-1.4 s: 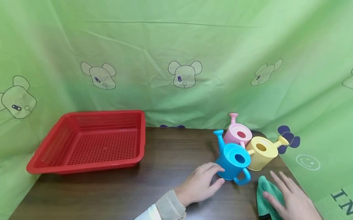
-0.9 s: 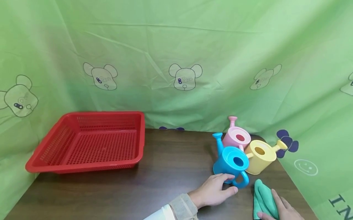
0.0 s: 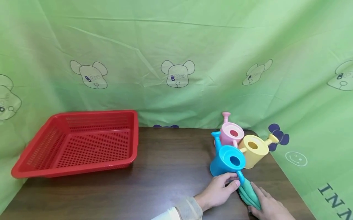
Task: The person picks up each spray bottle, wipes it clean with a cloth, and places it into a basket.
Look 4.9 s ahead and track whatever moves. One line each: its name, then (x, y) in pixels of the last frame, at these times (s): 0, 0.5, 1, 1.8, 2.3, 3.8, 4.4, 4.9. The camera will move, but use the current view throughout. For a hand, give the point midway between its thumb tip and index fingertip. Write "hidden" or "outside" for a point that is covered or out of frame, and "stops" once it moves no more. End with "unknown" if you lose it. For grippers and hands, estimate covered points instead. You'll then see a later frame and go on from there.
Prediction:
blue watering can: (227, 163) (216, 162) (190, 148) (145, 122) (142, 119) (149, 114) (151, 111) (149, 110)
green cloth: (249, 195) (245, 192) (246, 192) (244, 145) (211, 114) (175, 122) (167, 126) (163, 128)
left hand: (244, 180) (223, 164) (179, 145) (121, 124) (115, 123) (138, 122) (146, 123) (147, 123)
right hand: (255, 198) (255, 198) (257, 196) (249, 142) (216, 112) (180, 125) (171, 130) (168, 132)

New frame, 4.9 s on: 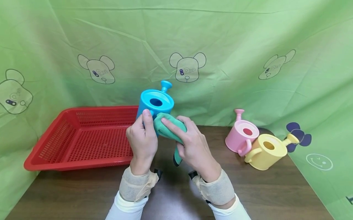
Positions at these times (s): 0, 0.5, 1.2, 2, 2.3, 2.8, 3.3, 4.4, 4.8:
blue watering can: (155, 108) (153, 108) (148, 106) (142, 106) (145, 106) (152, 109) (158, 112) (159, 113) (155, 111)
green cloth: (169, 128) (167, 130) (163, 136) (168, 135) (174, 131) (179, 127) (183, 125) stops
left hand: (153, 122) (151, 122) (141, 120) (132, 122) (133, 122) (141, 122) (147, 122) (149, 124) (144, 124)
right hand: (176, 130) (173, 133) (168, 139) (174, 137) (178, 132) (183, 128) (187, 126) stops

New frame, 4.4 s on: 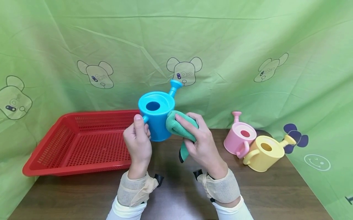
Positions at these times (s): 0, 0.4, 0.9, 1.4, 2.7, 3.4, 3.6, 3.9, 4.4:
blue watering can: (157, 115) (153, 113) (145, 110) (142, 109) (156, 114) (160, 117) (161, 117) (165, 118) (169, 119)
green cloth: (181, 126) (179, 127) (177, 129) (178, 129) (187, 125) (189, 123) (190, 123) (194, 122) (198, 119)
left hand: (146, 126) (142, 127) (132, 130) (128, 130) (140, 130) (143, 129) (144, 129) (147, 130) (151, 133)
right hand: (186, 126) (183, 128) (181, 130) (182, 129) (190, 124) (193, 122) (194, 121) (195, 120) (200, 117)

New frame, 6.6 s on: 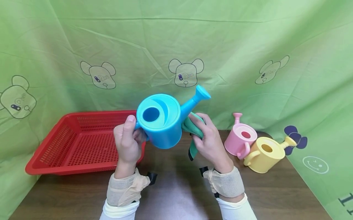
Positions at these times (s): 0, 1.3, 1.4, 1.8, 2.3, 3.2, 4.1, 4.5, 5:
blue watering can: (161, 120) (163, 126) (162, 126) (154, 119) (153, 117) (153, 122) (156, 129) (152, 126) (150, 122)
green cloth: (193, 126) (199, 119) (200, 119) (202, 117) (204, 115) (209, 115) stops
left hand: (137, 130) (141, 127) (140, 127) (133, 126) (133, 127) (126, 129) (128, 133) (124, 131) (124, 128)
right hand: (194, 123) (204, 114) (205, 114) (208, 113) (209, 112) (214, 114) (215, 114) (215, 115) (212, 115)

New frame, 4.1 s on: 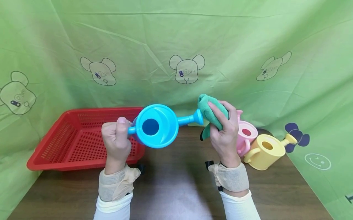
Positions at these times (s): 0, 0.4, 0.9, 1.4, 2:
blue watering can: (156, 126) (153, 123) (151, 119) (150, 117) (146, 114)
green cloth: (211, 112) (210, 113) (209, 113) (206, 113) (187, 120)
left hand: (128, 129) (124, 128) (125, 125) (124, 125) (119, 122)
right hand: (216, 111) (215, 112) (213, 112) (210, 113) (193, 120)

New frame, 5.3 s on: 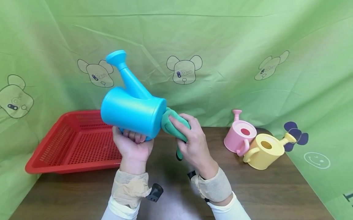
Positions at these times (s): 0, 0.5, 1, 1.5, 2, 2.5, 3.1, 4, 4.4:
blue watering can: (134, 112) (132, 114) (130, 110) (133, 111) (141, 111) (141, 112) (135, 109) (146, 114) (153, 123)
green cloth: (175, 125) (173, 128) (168, 133) (172, 131) (180, 125) (179, 127) (180, 124) (183, 123) (187, 122)
left hand: (126, 129) (123, 129) (116, 128) (115, 129) (122, 129) (122, 129) (113, 128) (137, 132) (150, 136)
right hand: (178, 127) (175, 129) (171, 134) (175, 132) (181, 126) (179, 127) (182, 125) (186, 122) (190, 122)

